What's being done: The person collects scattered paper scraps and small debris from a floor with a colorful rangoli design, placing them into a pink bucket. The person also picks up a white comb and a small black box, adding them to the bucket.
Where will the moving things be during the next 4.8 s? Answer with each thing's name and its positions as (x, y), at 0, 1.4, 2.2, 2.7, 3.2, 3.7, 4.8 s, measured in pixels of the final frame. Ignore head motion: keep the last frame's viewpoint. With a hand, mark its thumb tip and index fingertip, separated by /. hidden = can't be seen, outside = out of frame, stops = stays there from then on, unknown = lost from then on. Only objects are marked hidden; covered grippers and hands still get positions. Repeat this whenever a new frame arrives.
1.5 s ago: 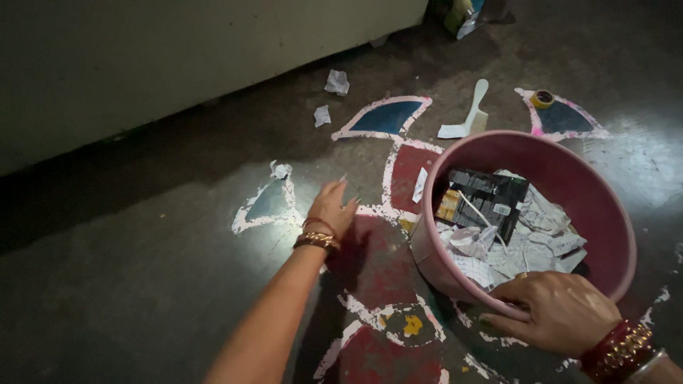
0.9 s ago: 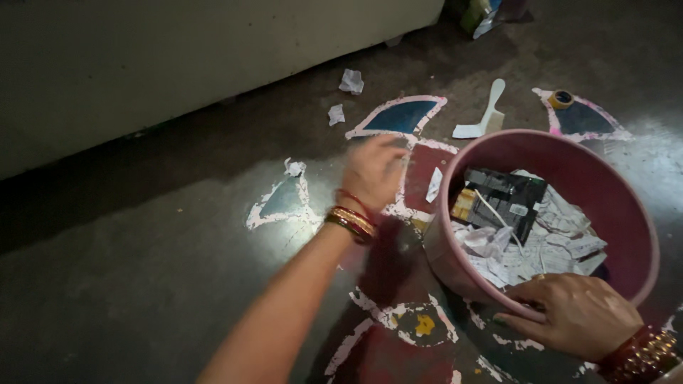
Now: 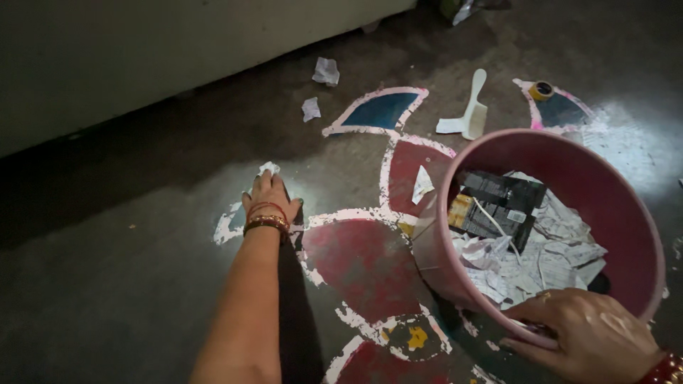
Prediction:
pink plastic bucket: (546, 235) (545, 233) (547, 234) (596, 266) (590, 264) (603, 248) (599, 236)
left hand: (298, 204)/(276, 175) (539, 283)/(469, 271) (510, 241)/(498, 232) (427, 227)/(425, 197) (437, 198)/(429, 178) (576, 273)/(564, 229) (563, 264)/(523, 256)
right hand: (510, 346)/(515, 322) (512, 336)/(528, 323) (530, 341)/(510, 305) (575, 362)/(563, 347) (578, 367)/(563, 345) (586, 355)/(557, 311) (584, 341)/(580, 318)

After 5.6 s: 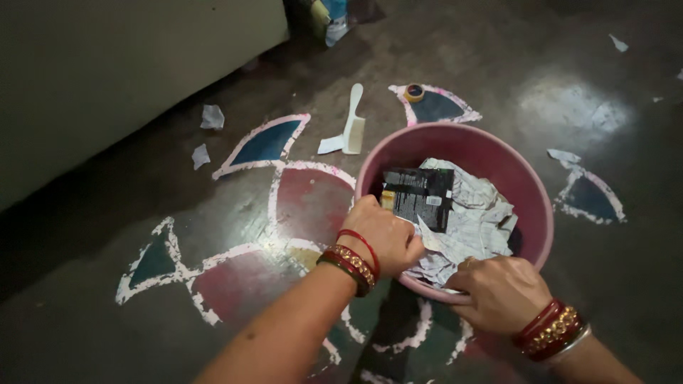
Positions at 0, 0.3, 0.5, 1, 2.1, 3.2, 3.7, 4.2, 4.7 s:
pink plastic bucket: (454, 211) (466, 204) (468, 205) (464, 205) (461, 196) (465, 191) (460, 186) stops
rectangular paper scrap: (331, 144) (331, 144) (331, 144) (331, 144) (331, 144) (408, 145) (413, 185) stops
crumpled lined paper scrap: (376, 162) (376, 162) (376, 162) (376, 162) (376, 162) (376, 162) (376, 162) (377, 163) (386, 97)
left hand: (416, 238)/(396, 250) (427, 234)/(403, 241) (425, 233)/(403, 244) (429, 231)/(413, 240) (332, 171)/(333, 150) (402, 169)/(400, 164) (371, 176)/(380, 153) (364, 200)/(372, 176) (375, 125)/(381, 103)
right hand: (460, 303)/(458, 292) (463, 296)/(465, 288) (465, 298)/(466, 290) (466, 299)/(466, 293) (440, 280)/(438, 269) (440, 276)/(435, 264) (432, 272)/(431, 263) (426, 265)/(430, 260) (429, 263)/(433, 252)

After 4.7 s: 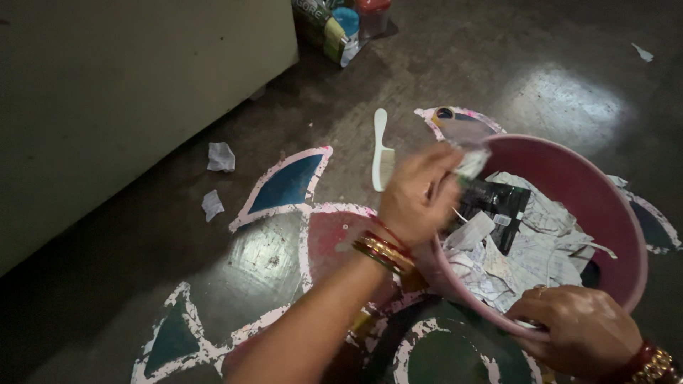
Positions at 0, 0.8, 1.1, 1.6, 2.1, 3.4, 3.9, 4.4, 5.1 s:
pink plastic bucket: (536, 237) (531, 236) (530, 232) (527, 224) (524, 223) (527, 224) (453, 220) (360, 207) (363, 206)
white comb: (381, 149) (381, 149) (376, 185) (369, 194) (426, 122) (501, 214) (327, 202) stops
crumpled lined paper scrap: (470, 160) (474, 223) (474, 223) (474, 223) (474, 223) hidden hidden hidden hidden
left hand: (449, 187)/(454, 160) (394, 217)/(386, 186) (378, 221)/(365, 212) (373, 215)/(357, 212) (398, 180)/(395, 166) (478, 258)/(472, 247) (361, 192)/(360, 196) (240, 213)/(225, 195) (246, 213)/(228, 203)
right hand: (513, 337)/(510, 320) (507, 331)/(508, 323) (509, 330)/(509, 321) (508, 325)/(507, 310) (506, 321)/(501, 302) (503, 320)/(508, 307) (447, 314)/(439, 300) (356, 302)/(367, 290) (369, 299)/(370, 292)

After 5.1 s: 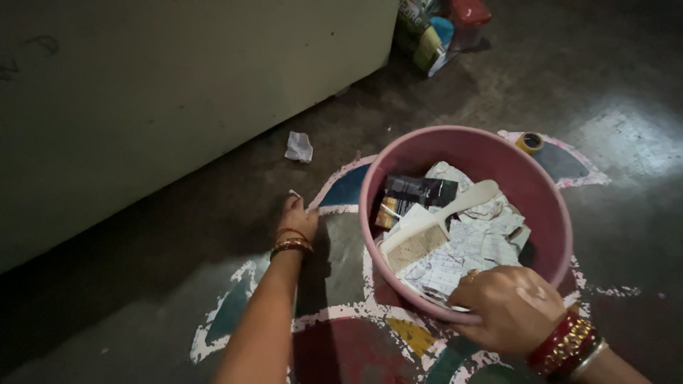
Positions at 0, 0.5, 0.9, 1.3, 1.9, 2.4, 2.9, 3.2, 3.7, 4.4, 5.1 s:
small white paper scrap: (295, 195) (426, 216) (410, 227) (410, 227) (410, 227) (410, 227) (410, 227) hidden hidden hidden hidden
squarish crumpled paper scrap: (299, 147) (299, 147) (299, 147) (299, 147) (299, 147) (307, 167) (359, 134) (439, 206) (426, 231) stops
left hand: (316, 207)/(299, 193) (433, 207)/(413, 219) (342, 166)/(339, 154) (331, 191)/(317, 163) (331, 191)/(309, 161) (336, 205)/(328, 175) (347, 159)/(351, 147) (446, 221)/(429, 221) (423, 191)/(411, 171) (381, 177)/(376, 147) (382, 187)/(383, 154)
right hand: (461, 321)/(461, 313) (460, 321)/(458, 309) (455, 322)/(466, 312) (457, 321)/(456, 312) (457, 324)/(461, 315) (458, 321)/(457, 315) (460, 322)/(456, 312) (459, 320)/(451, 304) (458, 319)/(458, 306) (454, 318)/(464, 312) (469, 328)/(472, 315)

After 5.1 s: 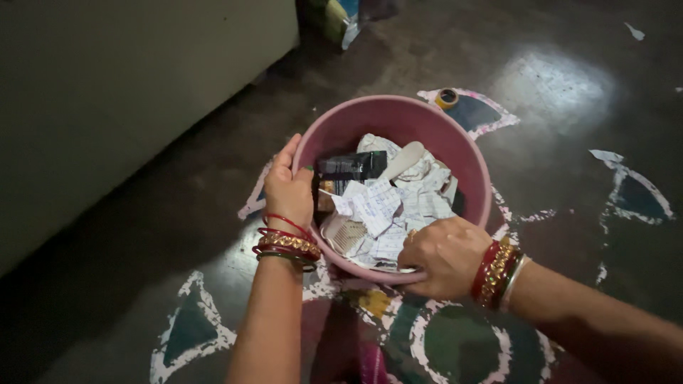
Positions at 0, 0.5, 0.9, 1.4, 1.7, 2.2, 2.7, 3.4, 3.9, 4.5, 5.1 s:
pink plastic bucket: (392, 189) (482, 203) (544, 204) (579, 209) (579, 208) (584, 210) (587, 211) (586, 209) (584, 205) (585, 170) (597, 155)
narrow torn paper scrap: (606, 156) (606, 156) (606, 156) (606, 156) (606, 156) (606, 156) (606, 156) (606, 156) (606, 156) (606, 156) (645, 137)
left hand: (307, 167)/(301, 133) (383, 195)/(373, 157) (461, 203)/(454, 157) (470, 204)/(463, 154) (471, 205)/(465, 154) (474, 205)/(474, 151) (481, 202)/(479, 149) (498, 194)/(488, 150) (498, 195)/(478, 155) (519, 163)/(499, 131) (534, 151)/(520, 110)
right hand: (408, 281)/(409, 269) (516, 320)/(513, 290) (605, 285)/(591, 254) (633, 254)/(625, 248) (633, 254)/(624, 251) (635, 255)/(626, 249) (640, 250)/(636, 252) (633, 249)/(629, 251) (622, 247)/(616, 246) outside (596, 177)/(590, 160)

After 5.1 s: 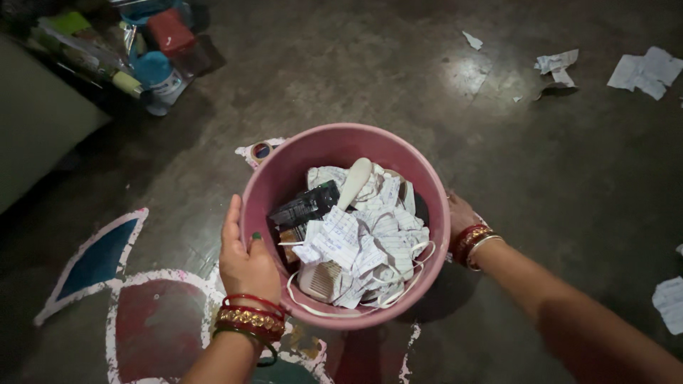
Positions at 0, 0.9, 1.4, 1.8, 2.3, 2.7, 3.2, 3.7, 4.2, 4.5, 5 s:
pink plastic bucket: (345, 225) (346, 223) (343, 223) (340, 221) (345, 224) (348, 219) (339, 220) (334, 220) (339, 216) (382, 234) (527, 295)
narrow torn paper scrap: (444, 177) (469, 146) hidden hidden hidden hidden hidden hidden hidden hidden hidden
left hand: (257, 238)/(235, 195) (259, 238)/(236, 194) (259, 240)/(236, 198) (256, 237)/(236, 196) (256, 237)/(237, 194) (259, 232)/(241, 189) (262, 229)/(242, 193) (261, 230)/(243, 193) (260, 232)/(241, 187) (298, 248)/(278, 204) (432, 295)/(422, 239)
right hand: (425, 217)/(424, 196) (476, 180)/(471, 155) (406, 260)/(395, 238) (412, 238)/(398, 221) (414, 234)/(395, 226) (419, 235)/(402, 229) (429, 234)/(417, 239) (421, 229)/(420, 237) (430, 232)/(421, 237) (475, 256)/(465, 258) outside/(672, 352)

